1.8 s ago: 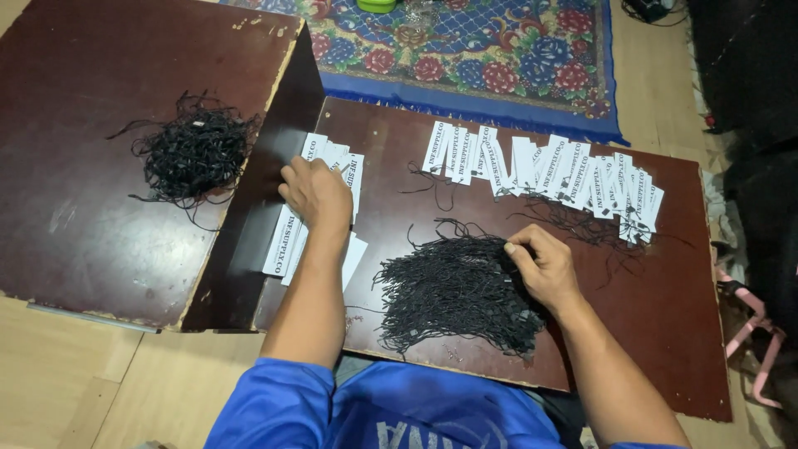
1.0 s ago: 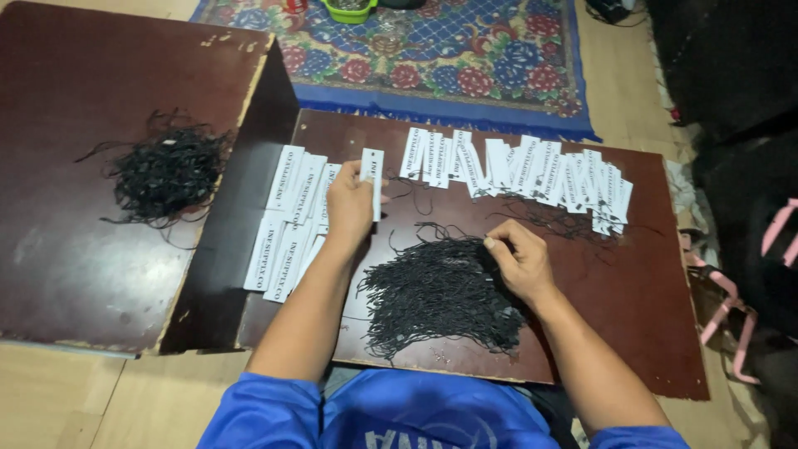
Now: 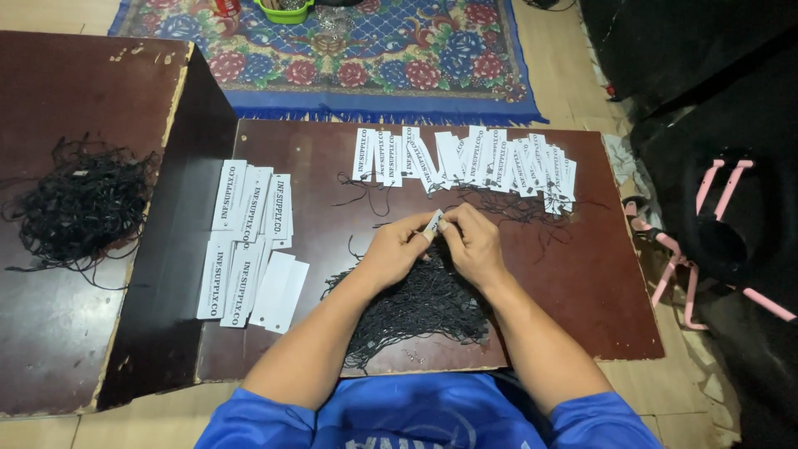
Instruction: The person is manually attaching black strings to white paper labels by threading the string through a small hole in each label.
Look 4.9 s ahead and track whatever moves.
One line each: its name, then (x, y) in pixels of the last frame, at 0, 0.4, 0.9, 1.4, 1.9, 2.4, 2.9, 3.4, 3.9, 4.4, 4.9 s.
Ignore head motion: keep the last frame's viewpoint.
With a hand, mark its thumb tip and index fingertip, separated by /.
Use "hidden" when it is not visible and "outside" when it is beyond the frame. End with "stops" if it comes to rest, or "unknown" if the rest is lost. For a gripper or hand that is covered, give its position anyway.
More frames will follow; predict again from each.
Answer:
white paper label: (429, 229) (419, 248) (409, 263) (412, 254) (415, 271) (410, 274) (413, 281) (417, 218) (477, 169) (502, 157) (536, 147)
black string: (439, 227) (434, 227) (431, 237) (418, 228) (432, 236) (425, 234) (424, 238) (419, 233) (432, 203) (468, 209) (508, 204)
left hand: (428, 234)/(439, 215) (426, 230)/(438, 222) (425, 231)/(428, 235) (409, 219)/(415, 223) (422, 229)/(426, 236) (419, 225)/(424, 231) (414, 223)/(419, 230) (391, 207)/(388, 208) (372, 193)/(370, 196) (415, 223)/(412, 220) (437, 254)/(435, 227)
right hand: (442, 220)/(442, 224) (441, 225)/(440, 230) (433, 237)/(433, 239) (441, 234)/(442, 232) (433, 241)/(436, 238) (424, 249)/(420, 231) (423, 248)/(424, 246) (437, 232)/(440, 237) (489, 196)/(488, 198) (507, 189)/(506, 192) (534, 185)/(535, 184)

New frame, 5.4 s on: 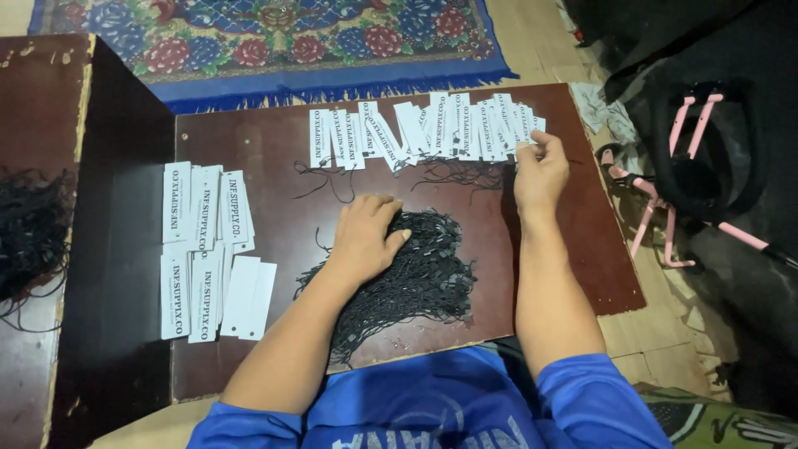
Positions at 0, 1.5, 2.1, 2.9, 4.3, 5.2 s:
black string: hidden (412, 214) (415, 199) (426, 187) (437, 187) (402, 216)
left hand: (406, 232)/(401, 206) (386, 221)/(389, 204) (402, 222)/(403, 194) (414, 239)/(414, 207) (396, 214)/(406, 195) (395, 219)/(395, 179)
right hand: (526, 148)/(535, 134) (432, 211)/(437, 205) (428, 198)/(421, 197) (448, 184)/(445, 180) (475, 162)/(476, 157) (405, 219)/(401, 215)

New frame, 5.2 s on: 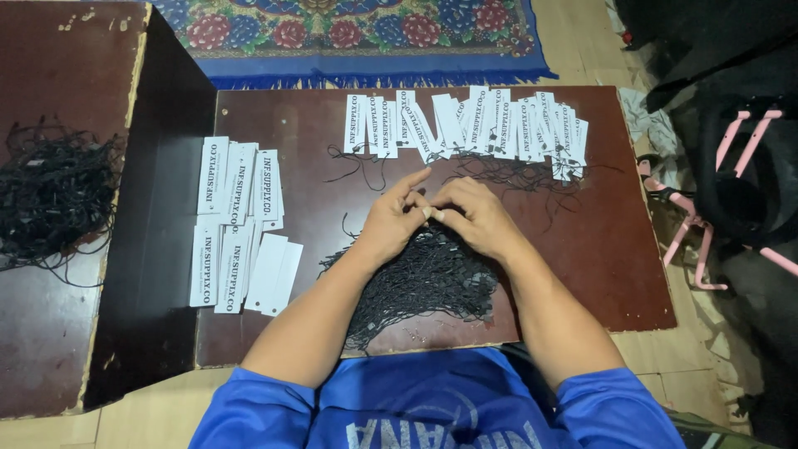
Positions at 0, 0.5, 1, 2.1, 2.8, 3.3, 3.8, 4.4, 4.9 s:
white paper label: hidden hidden hidden hidden (242, 166) (238, 163) (282, 158) (424, 199) (445, 222)
black string: (431, 210) (454, 196) (457, 189) (426, 205) (433, 207) (433, 206) (433, 207) (442, 199) (436, 207)
left hand: (425, 212)/(428, 171) (431, 210)/(438, 200) (426, 203)/(429, 198) (412, 190)/(418, 183) (251, 188)/(233, 187) (248, 182)/(222, 180) (287, 172)/(269, 171) (416, 216)/(426, 190) (432, 222)/(434, 194)
right hand: (435, 212)/(431, 208) (477, 179)/(478, 189) (489, 177)/(493, 194) (437, 204)/(432, 208) (440, 201)/(439, 205) stops

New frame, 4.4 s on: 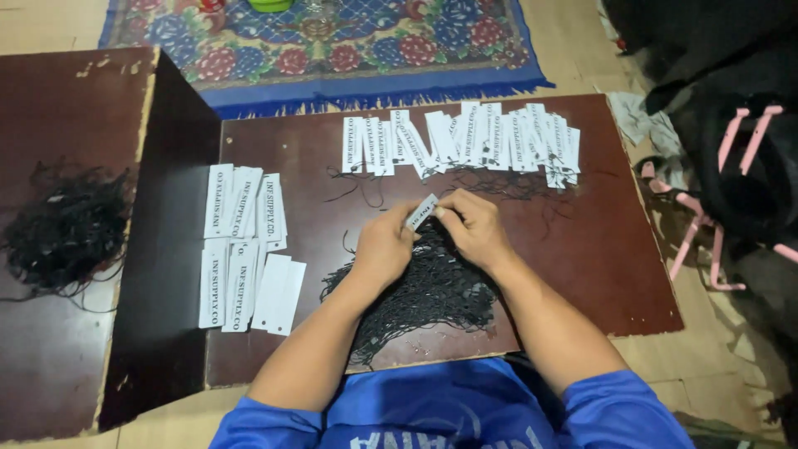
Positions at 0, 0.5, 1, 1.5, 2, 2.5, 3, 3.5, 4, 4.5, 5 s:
white paper label: (420, 213) (441, 235) (429, 245) (418, 259) (422, 254) (417, 254) (411, 264) (410, 264) (471, 147) (547, 120) (581, 121)
black string: (438, 212) (431, 220) (429, 218) (426, 224) (427, 220) (427, 220) (422, 224) (422, 225) (427, 192) (498, 185) (550, 184)
left hand: (412, 230)/(422, 205) (428, 235)/(430, 208) (425, 229)/(428, 212) (420, 221)/(425, 226) (422, 223)/(429, 214) (423, 223)/(430, 216) (419, 225)/(425, 225) (417, 219)/(425, 227) (354, 188)/(364, 191) (422, 234)/(424, 238) (398, 211)/(399, 211)
right hand: (438, 208)/(434, 213) (437, 209)/(432, 214) (433, 219)/(435, 223) (429, 230)/(432, 233) (431, 223)/(432, 227) (433, 220)/(434, 224) (426, 231)/(432, 235) (421, 233)/(418, 221) (493, 176)/(495, 178) (545, 158)/(547, 159) (583, 161)/(593, 153)

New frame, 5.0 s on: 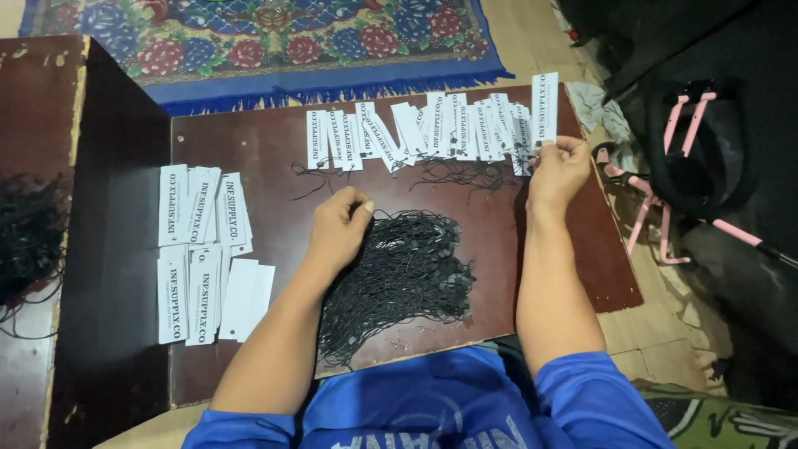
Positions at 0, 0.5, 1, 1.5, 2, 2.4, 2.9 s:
white paper label: (544, 110) (532, 135) (527, 134) hidden hidden hidden hidden
black string: hidden hidden (402, 213) (404, 211) (410, 206) (410, 219) (413, 180)
left hand: (369, 206)/(370, 206) (362, 201)/(362, 202) (361, 205)/(361, 199) (364, 206)/(363, 199) (371, 207)/(369, 200) (406, 236)/(408, 219) (346, 194)/(347, 193)
right hand: (547, 149)/(556, 140) (546, 145)/(551, 140) (443, 213)/(438, 204) (441, 218)/(445, 211) (446, 199)/(449, 196) (420, 209)/(414, 208) (476, 160)/(475, 156)

